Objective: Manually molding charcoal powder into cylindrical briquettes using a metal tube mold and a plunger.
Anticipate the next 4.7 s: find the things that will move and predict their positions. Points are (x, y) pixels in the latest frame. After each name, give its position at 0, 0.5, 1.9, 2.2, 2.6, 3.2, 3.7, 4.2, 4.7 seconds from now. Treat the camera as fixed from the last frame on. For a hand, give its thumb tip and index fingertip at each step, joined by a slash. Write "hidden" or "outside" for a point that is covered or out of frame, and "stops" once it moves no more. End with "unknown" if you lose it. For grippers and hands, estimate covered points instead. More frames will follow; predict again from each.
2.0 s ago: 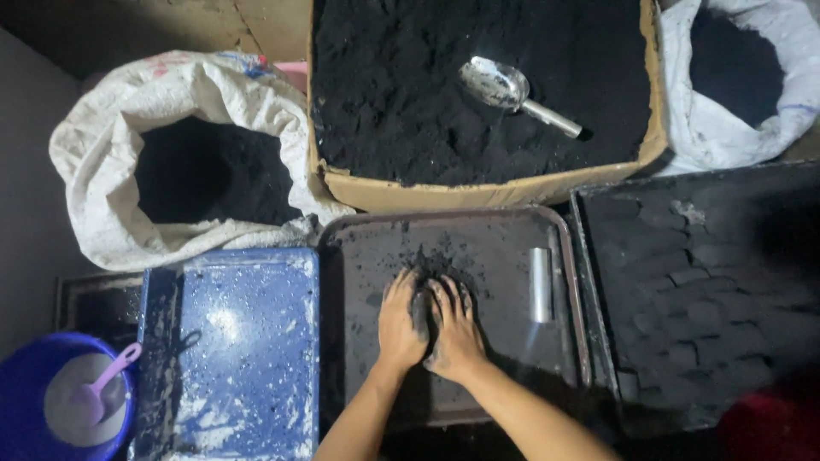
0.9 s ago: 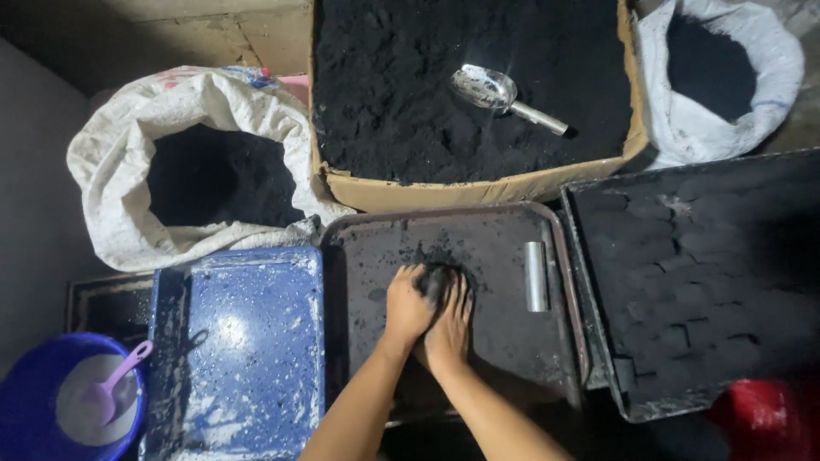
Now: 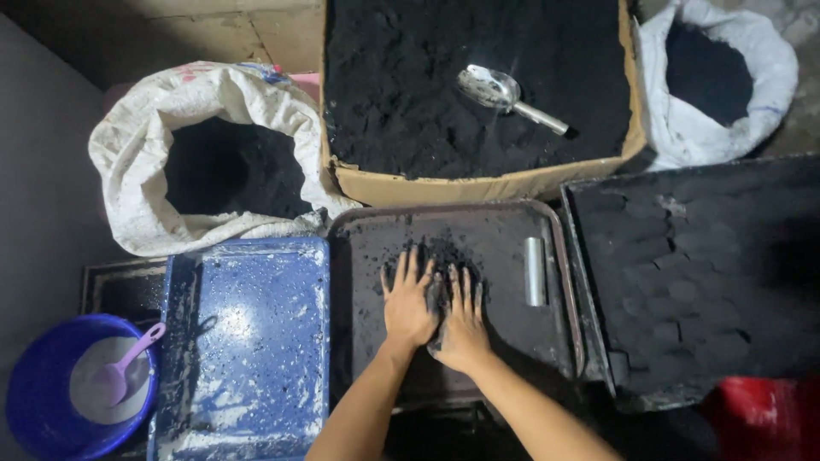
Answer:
pile of damp charcoal mixture: (434, 282) (430, 288) (442, 298) (436, 286) (437, 292) (435, 277) (430, 286) (426, 280) (433, 297)
left hand: (437, 282)/(433, 262) (433, 297)/(428, 272) (426, 329)/(433, 268) (414, 305)/(429, 267) (419, 319)/(426, 259) (440, 276)/(436, 263) (433, 294)/(424, 271) (432, 302)/(416, 268) (439, 344)/(417, 271)
right hand: (431, 346)/(439, 283) (442, 346)/(434, 275) (458, 328)/(444, 267) (456, 309)/(442, 263) (458, 310)/(442, 259) (438, 281)/(446, 259) (438, 299)/(433, 262) (444, 315)/(428, 300) (452, 329)/(429, 278)

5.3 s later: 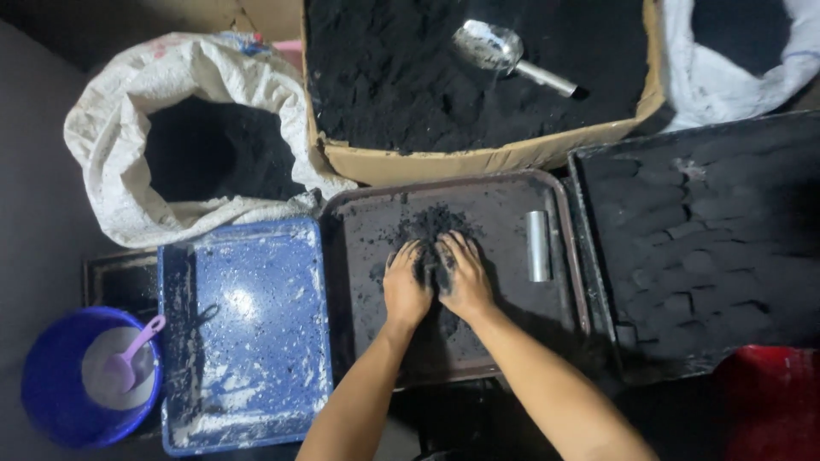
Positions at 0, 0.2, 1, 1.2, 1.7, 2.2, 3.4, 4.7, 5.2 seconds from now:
left hand: (433, 266)/(427, 247) (432, 276)/(428, 251) (433, 291)/(425, 251) (428, 279)/(426, 252) (422, 315)/(422, 251) (433, 285)/(434, 272) (435, 224)/(443, 213) (420, 305)/(426, 267) (446, 314)/(413, 259)
right hand: (442, 283)/(440, 239) (441, 274)/(437, 248) (464, 290)/(442, 253) (459, 283)/(440, 250) (448, 294)/(453, 249) (463, 294)/(457, 274) (443, 227)/(438, 207) (458, 289)/(445, 257) (434, 295)/(438, 260)

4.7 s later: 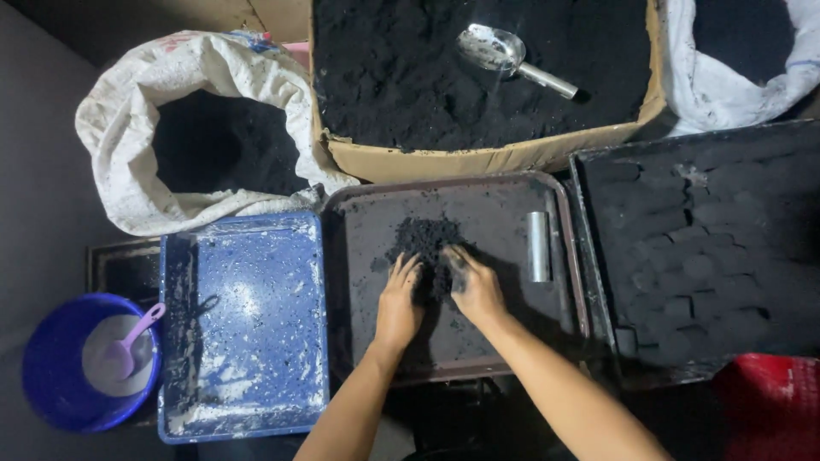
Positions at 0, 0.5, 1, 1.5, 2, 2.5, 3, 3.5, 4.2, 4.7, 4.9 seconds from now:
metal tube mold: (539, 246) (539, 246) (539, 246) (539, 246) (539, 246) (539, 246) (539, 246) (539, 246) (539, 246) (539, 246) (538, 263)
left hand: (415, 301)/(422, 263) (441, 311)/(409, 255) (419, 316)/(409, 257) (431, 310)/(409, 260) (424, 308)/(410, 257) (418, 311)/(409, 255) (406, 315)/(405, 251) (443, 310)/(406, 258) stops
right hand: (454, 287)/(442, 255) (430, 292)/(435, 257) (432, 277)/(433, 246) (438, 286)/(427, 262) (427, 297)/(428, 267) (448, 263)/(465, 240) (431, 256)/(430, 233) (517, 240)/(525, 234) (464, 288)/(459, 269) (539, 236)/(546, 218) (538, 241)/(543, 223)

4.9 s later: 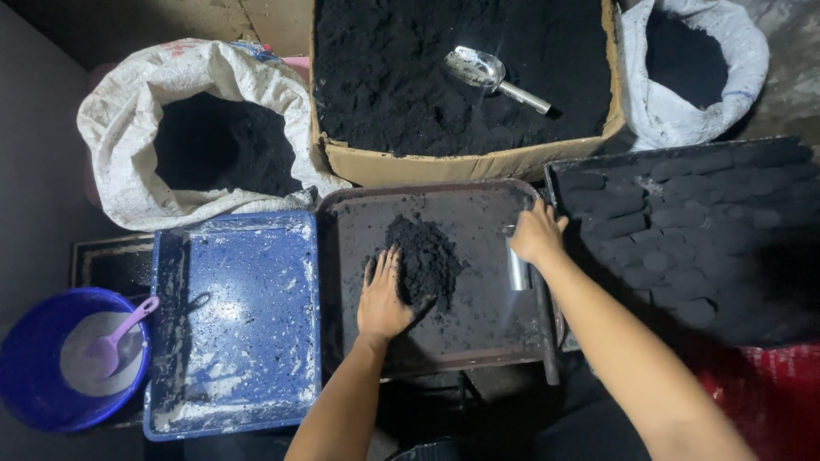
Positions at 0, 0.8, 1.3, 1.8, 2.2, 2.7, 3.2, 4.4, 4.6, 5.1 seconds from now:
pile of damp charcoal mixture: (423, 260) (423, 260) (423, 260) (428, 258) (427, 267) (427, 264) (449, 273) (449, 273) (449, 273) (429, 269)
left hand: (432, 298)/(397, 252) (405, 303)/(400, 250) (432, 296)/(406, 251) (389, 278)/(402, 257) (408, 273)/(415, 255) (415, 284)/(422, 266) (476, 259)/(478, 254) (516, 248)/(522, 245) (481, 257)/(494, 237) (438, 285)/(445, 271)
right hand: (518, 238)/(522, 223) (505, 262)/(507, 251) (494, 256)/(503, 249) (512, 269)/(513, 260) (519, 276)/(512, 268) (524, 282)/(515, 274) (517, 276)/(512, 267) (519, 281)/(512, 268) (519, 274)/(516, 263) (521, 274)/(515, 267)

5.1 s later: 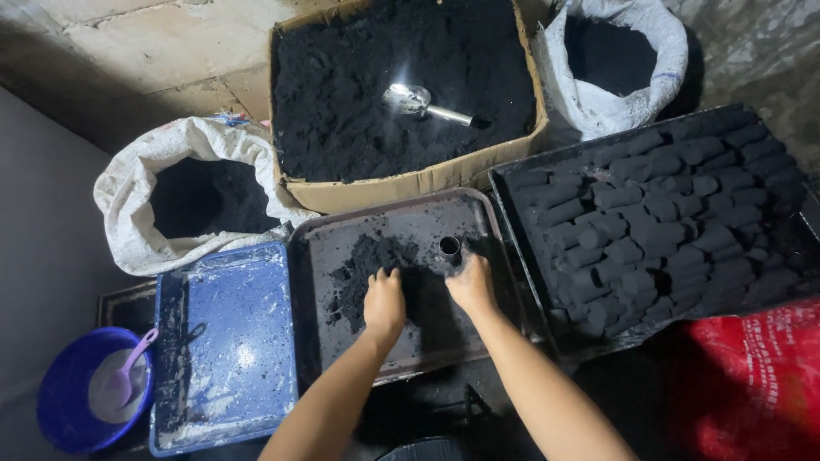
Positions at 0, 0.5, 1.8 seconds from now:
left hand: (388, 287)/(395, 274) (423, 243)/(430, 242) (393, 302)/(351, 271)

